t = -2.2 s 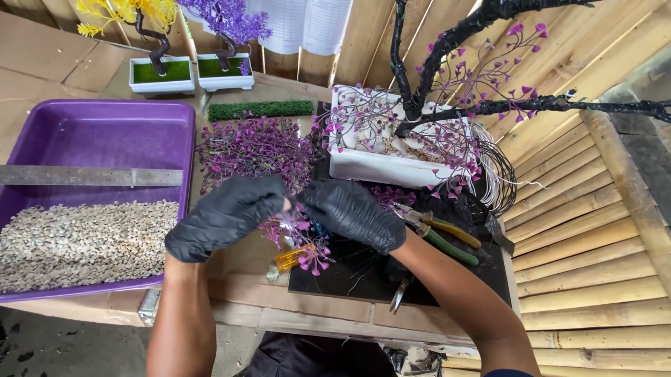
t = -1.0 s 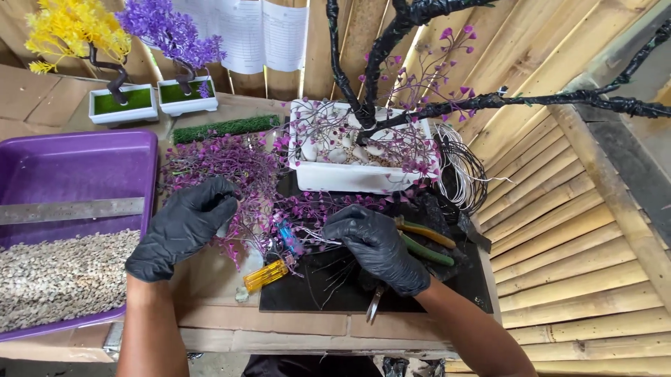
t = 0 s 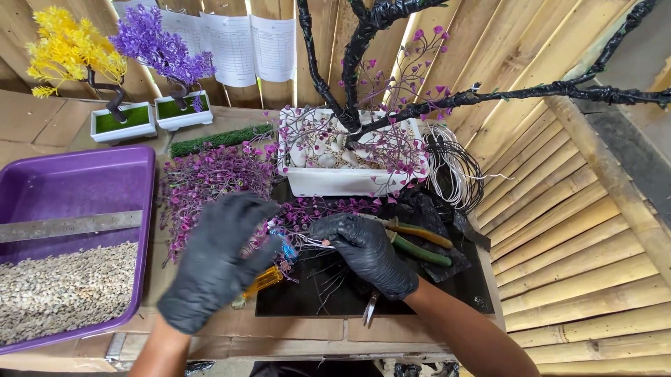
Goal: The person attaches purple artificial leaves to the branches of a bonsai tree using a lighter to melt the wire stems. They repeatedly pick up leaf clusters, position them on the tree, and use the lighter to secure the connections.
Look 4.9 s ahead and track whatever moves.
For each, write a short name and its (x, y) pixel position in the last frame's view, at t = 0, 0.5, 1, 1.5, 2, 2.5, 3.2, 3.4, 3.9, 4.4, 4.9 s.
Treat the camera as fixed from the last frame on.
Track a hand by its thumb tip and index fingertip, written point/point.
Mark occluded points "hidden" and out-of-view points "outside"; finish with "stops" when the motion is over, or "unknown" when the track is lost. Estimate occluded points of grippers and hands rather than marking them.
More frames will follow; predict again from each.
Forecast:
purple leaf sprig: hidden hidden (295, 246) (279, 248) (277, 254) (284, 256) (286, 245) (284, 249) (285, 253) (284, 246) (280, 245)
left hand: (280, 237)/(275, 204) (302, 249)/(308, 224) (293, 227)/(307, 220) (310, 251)/(292, 239) (301, 240)/(295, 246) (304, 275)/(303, 226) (323, 82)/(330, 83) (323, 82)/(321, 95) (332, 88)/(338, 96) (303, 51)/(316, 56) (290, 87)/(312, 82)
right hand: (323, 236)/(314, 232) (316, 236)/(313, 227) (314, 237)/(317, 226) (313, 246)/(309, 240) (310, 249)/(307, 247) (314, 247)/(310, 240) (318, 246)/(312, 239) (316, 249)/(308, 243) (317, 249)/(310, 242) (315, 248)/(315, 244) (314, 246)/(312, 237)

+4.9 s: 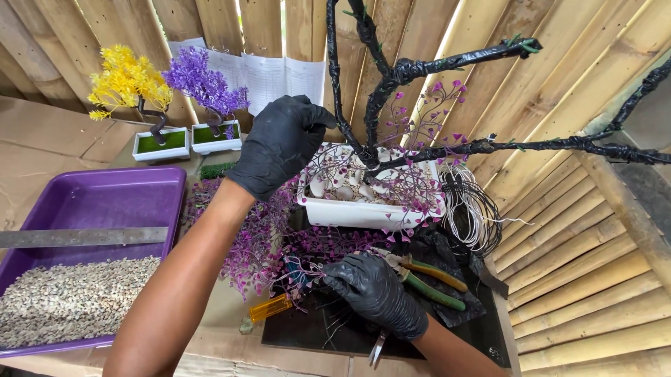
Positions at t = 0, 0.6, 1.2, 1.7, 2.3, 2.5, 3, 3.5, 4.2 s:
purple leaf sprig: (294, 274) (290, 273) (303, 260) (301, 279) (291, 271) (296, 283) (295, 276) (268, 116) (296, 110)
left hand: (316, 126)/(337, 122) (305, 121)/(327, 114) (243, 172)/(244, 171) (319, 297)/(309, 261) (316, 279)/(308, 270) (332, 309)/(328, 264) (322, 281)/(315, 269) (297, 119)/(294, 137) (305, 108)/(315, 105)
right hand: (326, 278)/(324, 269) (327, 276)/(325, 268) (346, 262)/(336, 258) (342, 274)/(330, 286) (338, 269)/(330, 265) (341, 268)/(334, 267) (341, 273)/(335, 264) (337, 271)/(327, 264) (331, 266)/(322, 264)

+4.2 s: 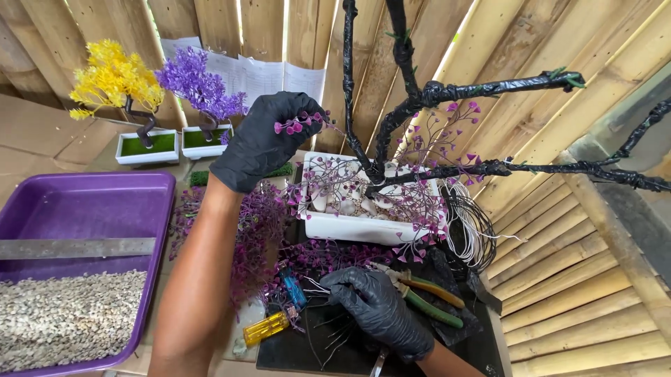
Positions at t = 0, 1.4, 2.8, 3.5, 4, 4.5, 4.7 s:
purple leaf sprig: (305, 123) (301, 126) (305, 131) (308, 141) stops
left hand: (315, 121)/(324, 118) (320, 125)/(327, 120) (330, 129)/(335, 126) (330, 136)/(335, 129) (334, 133)/(336, 128) (327, 137)/(333, 132) (327, 136)/(334, 131)
right hand: (335, 287)/(324, 283) (335, 279)/(327, 273) (336, 279)/(327, 274) (335, 279)/(327, 274) (338, 278)/(330, 266) (308, 220)/(350, 161) (318, 195)/(354, 148)

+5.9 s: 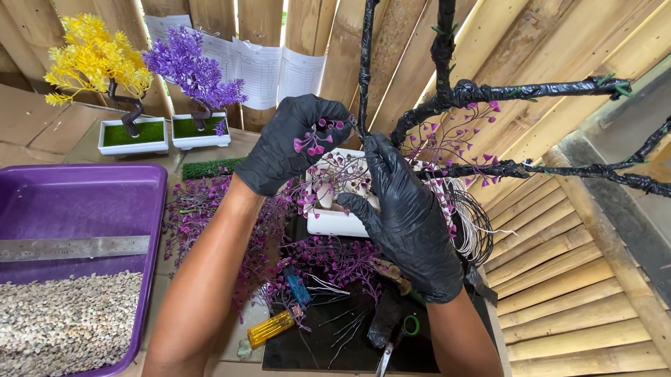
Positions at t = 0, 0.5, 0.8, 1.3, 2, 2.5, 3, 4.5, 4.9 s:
purple leaf sprig: (321, 135) (316, 132) (316, 132) (315, 132) (318, 131) (317, 130) (321, 136) (319, 132) (319, 104)
left hand: (349, 129)/(350, 119) (350, 127)/(352, 130) (349, 127)/(351, 130) (350, 129)/(351, 131) (350, 130)/(353, 131) (351, 130)/(355, 132) (352, 133)/(354, 129) (350, 135)/(348, 125) (304, 108)/(305, 88)

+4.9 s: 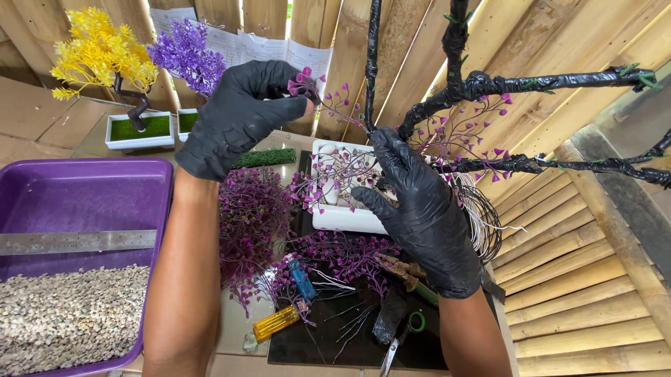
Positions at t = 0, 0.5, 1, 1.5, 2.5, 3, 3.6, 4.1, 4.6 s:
purple leaf sprig: (325, 97) (332, 111) (335, 116) (320, 107) (314, 100) stops
left hand: (309, 101)/(311, 81) (329, 107)/(342, 93) (327, 115)/(342, 100) (294, 70)/(295, 51) (144, 136)/(190, 135) (268, 252)/(267, 246) (251, 236)/(248, 229) (249, 223)/(248, 202) (251, 224)/(248, 211)
right hand: (359, 190)/(373, 136) (358, 189)/(371, 134) (352, 180)/(364, 129) (364, 195)/(380, 138) (533, 164)/(527, 180) (429, 250)/(425, 247) (296, 235)/(293, 226) (276, 248)/(272, 230) (276, 241)/(263, 227)

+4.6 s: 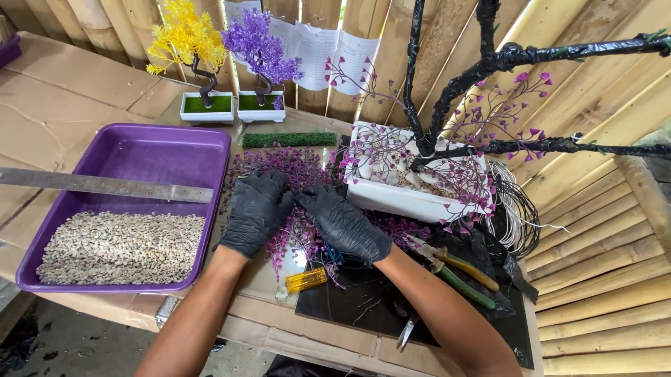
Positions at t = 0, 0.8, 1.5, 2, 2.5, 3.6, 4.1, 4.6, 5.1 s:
purple leaf sprig: hidden (279, 169) (270, 168) (295, 153) (293, 159) (389, 10) (439, 70) (439, 69) outside
left hand: (291, 193)/(290, 181) (282, 178)/(288, 167) (294, 184)/(291, 181) (312, 200)/(303, 178) (310, 199)/(302, 193) (360, 64)/(357, 58) (397, 76)/(409, 65) (396, 81)/(405, 71) (334, 30)/(334, 39)
right hand: (311, 211)/(302, 197) (298, 195)/(295, 188) (296, 202)/(296, 193) (312, 190)/(308, 192) (310, 199)/(307, 204) (302, 216)/(301, 210) (322, 217)/(320, 223) (314, 225)/(316, 228) (323, 254)/(327, 240)

